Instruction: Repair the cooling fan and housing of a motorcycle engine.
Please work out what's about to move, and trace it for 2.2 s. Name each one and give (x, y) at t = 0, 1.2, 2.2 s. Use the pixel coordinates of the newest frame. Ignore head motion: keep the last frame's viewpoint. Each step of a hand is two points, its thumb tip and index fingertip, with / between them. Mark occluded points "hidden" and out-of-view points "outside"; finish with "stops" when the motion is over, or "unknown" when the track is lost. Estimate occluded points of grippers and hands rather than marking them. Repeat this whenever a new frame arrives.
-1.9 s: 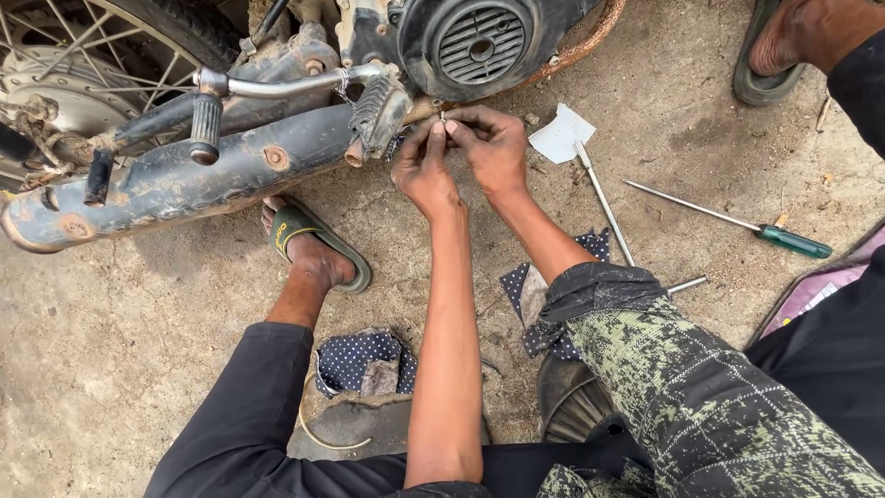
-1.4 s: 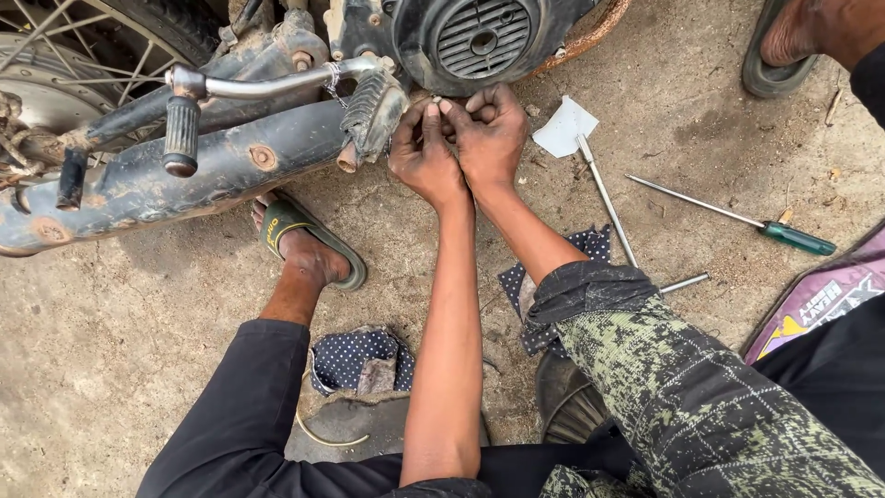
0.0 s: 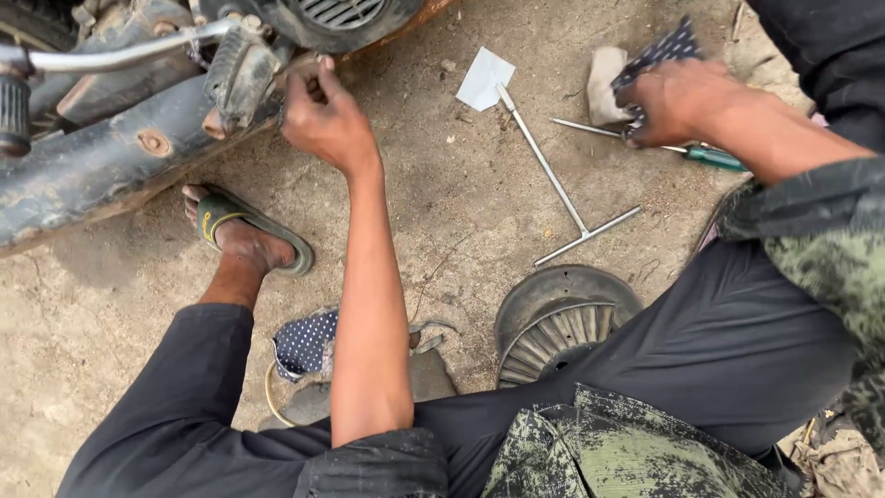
navy polka-dot rag: (310, 344) (310, 344) (344, 337)
left hand: (315, 64)/(319, 69) (311, 62)/(309, 67) (359, 305)/(321, 286)
right hand: (635, 136)/(629, 97) (481, 63)/(489, 2) (536, 37)/(547, 16)

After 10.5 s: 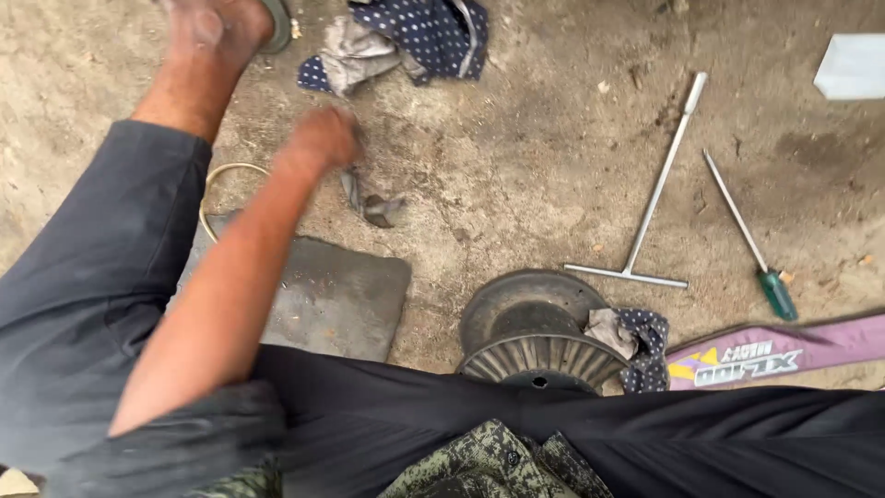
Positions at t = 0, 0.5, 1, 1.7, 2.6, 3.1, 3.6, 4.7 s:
green-handled screwdriver: (754, 249) (754, 249) (754, 249) (766, 235) (701, 170) (597, 186) (656, 193) (639, 188)
navy polka-dot rag: (401, 41) (407, 83) (460, 95) (465, 70) (404, 13) (451, 37) stops
thin grey cloth strip: (362, 194) (394, 180) (434, 163) stops
left hand: (357, 142)/(345, 138) (440, 102)/(448, 55) (520, 123)/(519, 82) (588, 111)/(588, 83) (358, 18)/(299, 22) outside outside (831, 11)/outside

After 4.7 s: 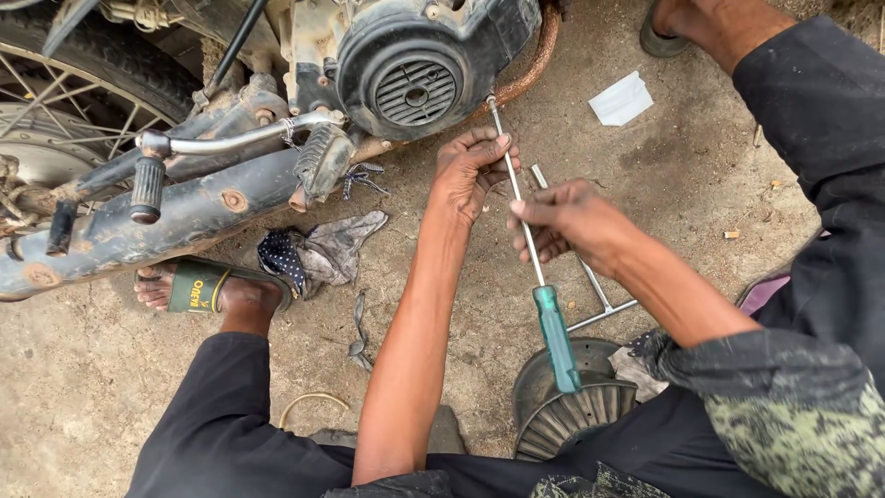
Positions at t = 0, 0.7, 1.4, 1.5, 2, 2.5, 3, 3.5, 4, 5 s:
green-handled screwdriver: (536, 263) (530, 266) (537, 262) (541, 261) (530, 262) (528, 256) (519, 263) (520, 281) (504, 241) (494, 227)
left hand: (505, 137)/(500, 128) (501, 156)/(500, 146) (503, 141)/(514, 125) (506, 152)/(516, 125) (500, 143)/(515, 126) (503, 159)/(505, 148) (487, 143)/(498, 134) (496, 118)/(512, 108) (459, 59)/(477, 43) (469, 110)/(482, 81)
right hand: (517, 204)/(518, 223) (513, 225)/(512, 236) (516, 228)/(512, 235) (523, 221)/(504, 221) (519, 230)/(496, 246) (524, 339)/(538, 295) (537, 303)/(512, 311) (536, 319)/(509, 347) (523, 301)/(495, 321) (519, 196)/(487, 244)

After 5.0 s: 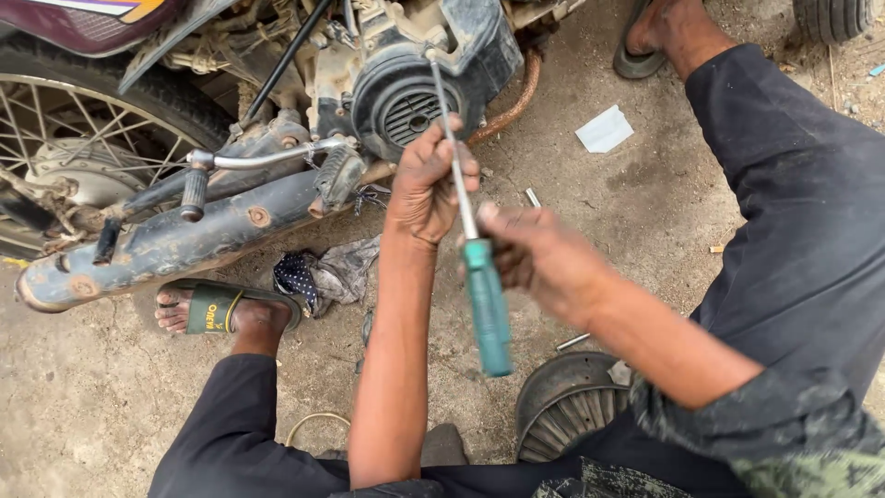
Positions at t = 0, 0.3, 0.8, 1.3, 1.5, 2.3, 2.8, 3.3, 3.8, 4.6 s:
green-handled screwdriver: (472, 232) (500, 226) (495, 231) (494, 231) (488, 234) (474, 251) (523, 232) (490, 239) (497, 234) (475, 232)
left hand: (448, 144)/(459, 123) (465, 136)/(470, 128) (460, 150)/(465, 112) (450, 141)/(462, 91) (455, 141)/(460, 104) (450, 135)/(434, 135) (458, 130)/(464, 105) (450, 135)/(460, 120) (437, 126)/(446, 121) (461, 194)/(468, 144)
right hand: (486, 203)/(465, 244) (472, 204)/(479, 222) (478, 190)/(473, 216) (474, 187)/(463, 211) (477, 182)/(458, 209) (475, 198)/(481, 220) (489, 158)/(468, 183) (506, 220)/(504, 249) (494, 230)/(466, 248) unknown

